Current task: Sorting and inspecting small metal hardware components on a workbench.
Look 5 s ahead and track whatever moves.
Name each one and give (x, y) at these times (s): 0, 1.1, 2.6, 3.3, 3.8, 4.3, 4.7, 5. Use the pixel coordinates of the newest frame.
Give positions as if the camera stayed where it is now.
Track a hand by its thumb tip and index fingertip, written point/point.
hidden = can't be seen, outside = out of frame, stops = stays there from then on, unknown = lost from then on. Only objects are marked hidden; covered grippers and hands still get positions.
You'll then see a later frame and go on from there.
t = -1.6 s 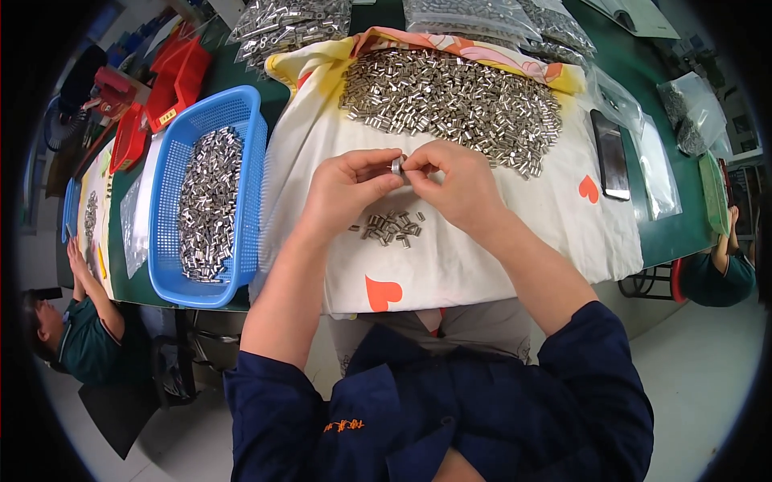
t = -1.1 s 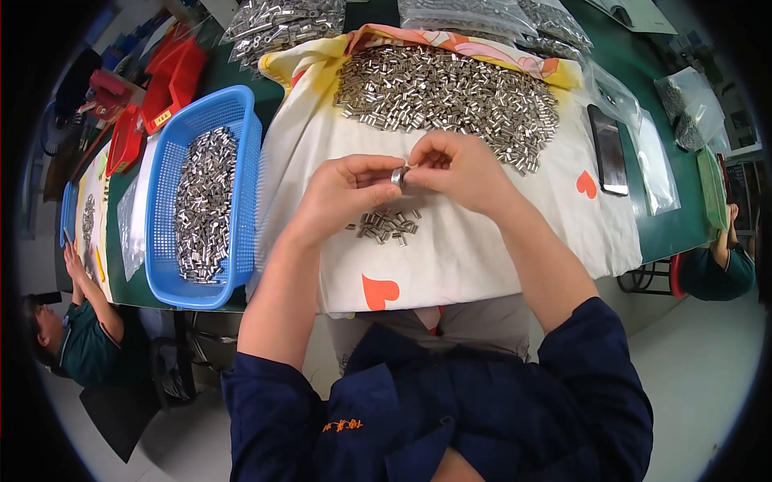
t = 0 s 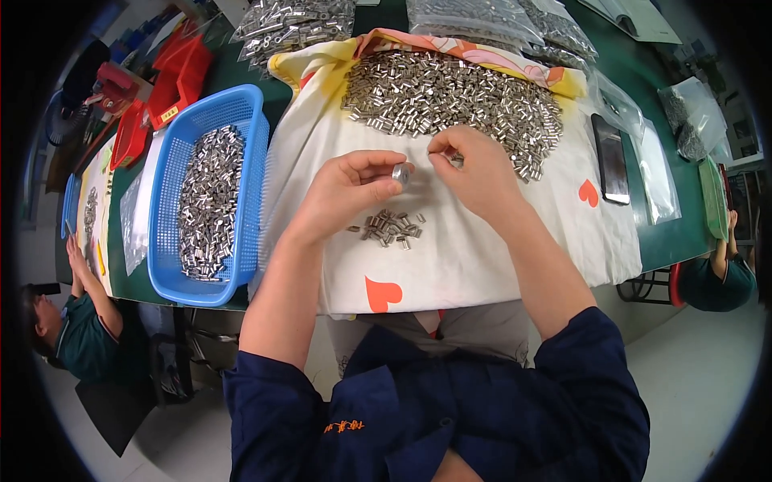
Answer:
round metal ring gauge: (402, 172) (402, 178) (404, 172) (405, 190) (409, 185) (401, 170) (400, 168) (403, 176)
left hand: (396, 185)/(401, 160) (399, 190)/(402, 167) (398, 184)/(403, 158) (401, 205)/(408, 180) (405, 200)/(412, 174) (397, 180)/(402, 154) (396, 180)/(400, 155) (400, 190)/(405, 166)
right hand: (438, 157)/(438, 153) (422, 180)/(419, 171) (422, 180)/(417, 174) (439, 161)/(435, 153) (449, 146)/(448, 143) (421, 175)/(417, 169) stops

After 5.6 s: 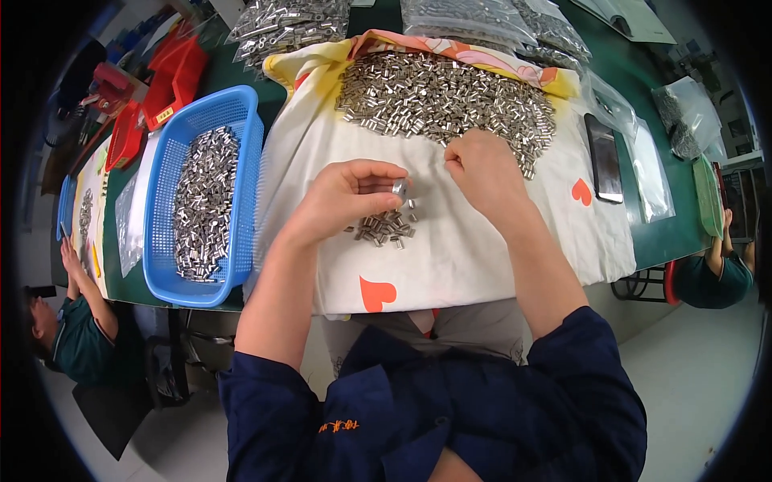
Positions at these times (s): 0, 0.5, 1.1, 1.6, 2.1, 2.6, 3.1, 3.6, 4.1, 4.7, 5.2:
round metal ring gauge: (399, 188) (395, 174) (395, 178) (401, 197) (396, 176) (392, 175) (412, 199) (395, 172) (394, 172) (399, 188) (394, 179)
left hand: (395, 202)/(402, 176) (390, 185)/(395, 161) (392, 190)/(395, 165) (396, 210)/(405, 184) (390, 186)/(395, 161) (390, 187)/(392, 163) (404, 214)/(410, 189) (391, 183)/(394, 158) (391, 185)/(393, 161) (395, 201)/(401, 177) (391, 191)/(396, 166)
right hand: (454, 158)/(454, 156) (415, 180)/(411, 174) (411, 180)/(416, 175) (458, 152)/(459, 149) (424, 176)/(422, 170) (413, 179)/(413, 173) (468, 166)/(463, 159) (423, 173)/(417, 166) (411, 181)/(409, 174) (473, 161)/(472, 155) (439, 169)/(434, 164)

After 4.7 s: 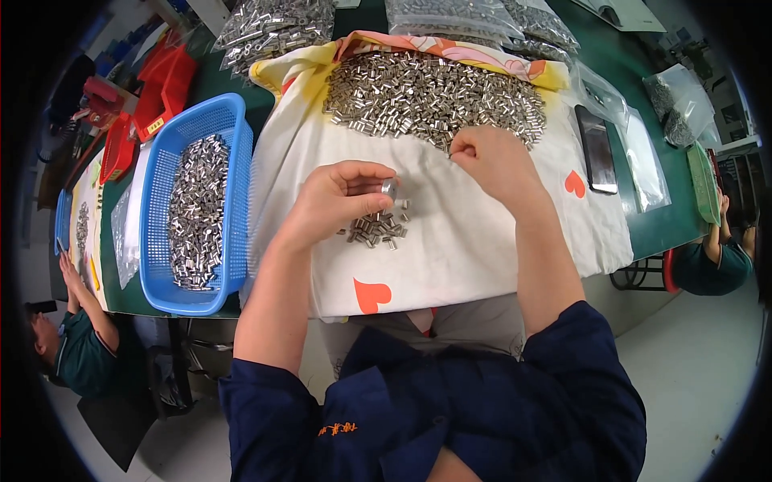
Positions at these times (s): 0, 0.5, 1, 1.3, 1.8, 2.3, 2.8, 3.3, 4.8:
round metal ring gauge: (390, 188) (384, 179) (386, 177) (388, 182) (393, 190) (394, 188) (386, 175) (385, 190) (382, 173)
left hand: (386, 201)/(391, 177) (381, 191)/(385, 166) (385, 190)/(389, 165) (387, 194)/(388, 169) (391, 204)/(396, 179) (390, 202)/(395, 177) (384, 186)/(386, 161) (386, 202)/(391, 178) (382, 186)/(382, 164)
right hand: (464, 157)/(462, 152) (428, 167)/(424, 162) (401, 183)/(400, 177) (406, 186)/(405, 178) (450, 152)/(451, 147) (441, 149)/(441, 150) (408, 182)/(402, 175) (400, 189)/(403, 181) (399, 179)/(399, 177)

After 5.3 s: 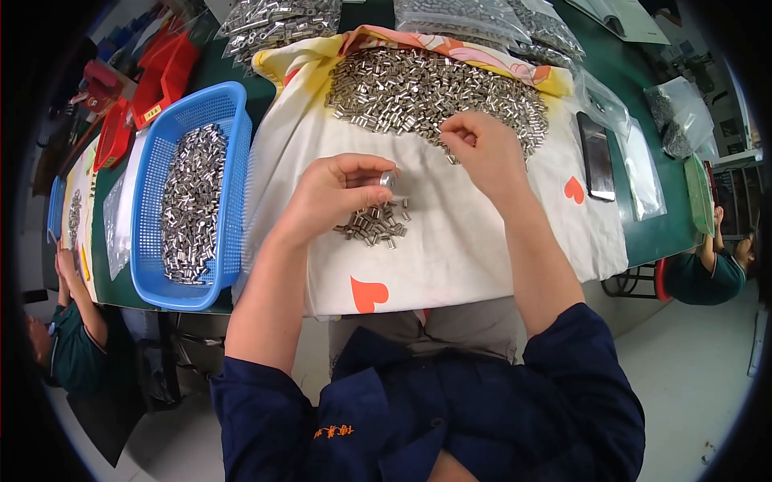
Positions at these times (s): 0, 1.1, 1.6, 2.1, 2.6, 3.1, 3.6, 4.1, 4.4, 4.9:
right hand: (446, 139)/(446, 133) (402, 172)/(399, 164) (397, 180)/(396, 172) (445, 127)/(445, 121) (430, 152)/(431, 148) (401, 178)/(398, 173) (422, 155)/(426, 145) (420, 159)/(413, 153) (401, 180)/(398, 172) (400, 180)/(402, 174)

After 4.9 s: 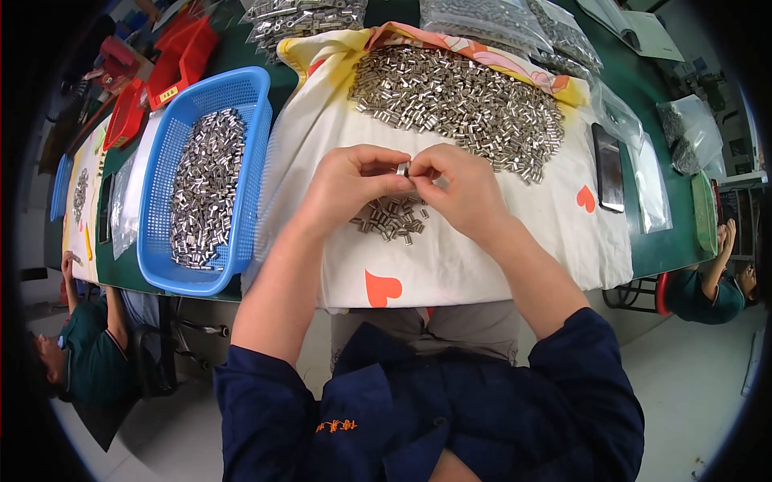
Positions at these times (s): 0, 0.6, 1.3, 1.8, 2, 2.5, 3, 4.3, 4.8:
round metal ring gauge: (403, 170) (404, 166) (404, 186) (411, 213) (410, 202) (435, 224) (421, 235) (398, 165) (400, 175)
left hand: (403, 182)/(404, 160) (401, 177)/(405, 154) (403, 198)/(409, 177) (406, 223)/(414, 203) (406, 213)/(415, 193) (425, 237)/(437, 212) (413, 250)/(424, 224) (399, 177)/(399, 156) (399, 186)/(401, 164)
right hand: (421, 177)/(423, 172) (425, 175)/(419, 166) (452, 151)/(452, 136) (463, 144)/(463, 140) (474, 140)/(475, 138) (417, 99)/(413, 81) (486, 126)/(486, 118) (415, 174)/(416, 170) (416, 182)/(414, 176)

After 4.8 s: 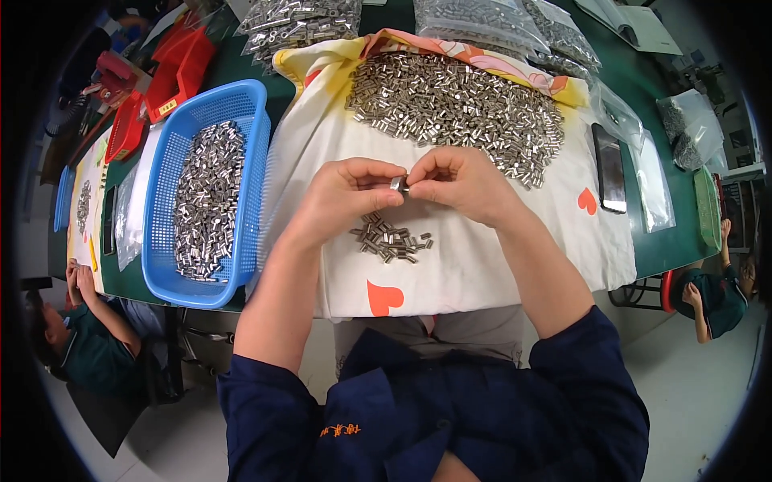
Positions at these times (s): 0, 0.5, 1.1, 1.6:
left hand: (397, 195)/(399, 173) (394, 192)/(395, 169) (389, 190)/(391, 161) (388, 188)/(387, 157)

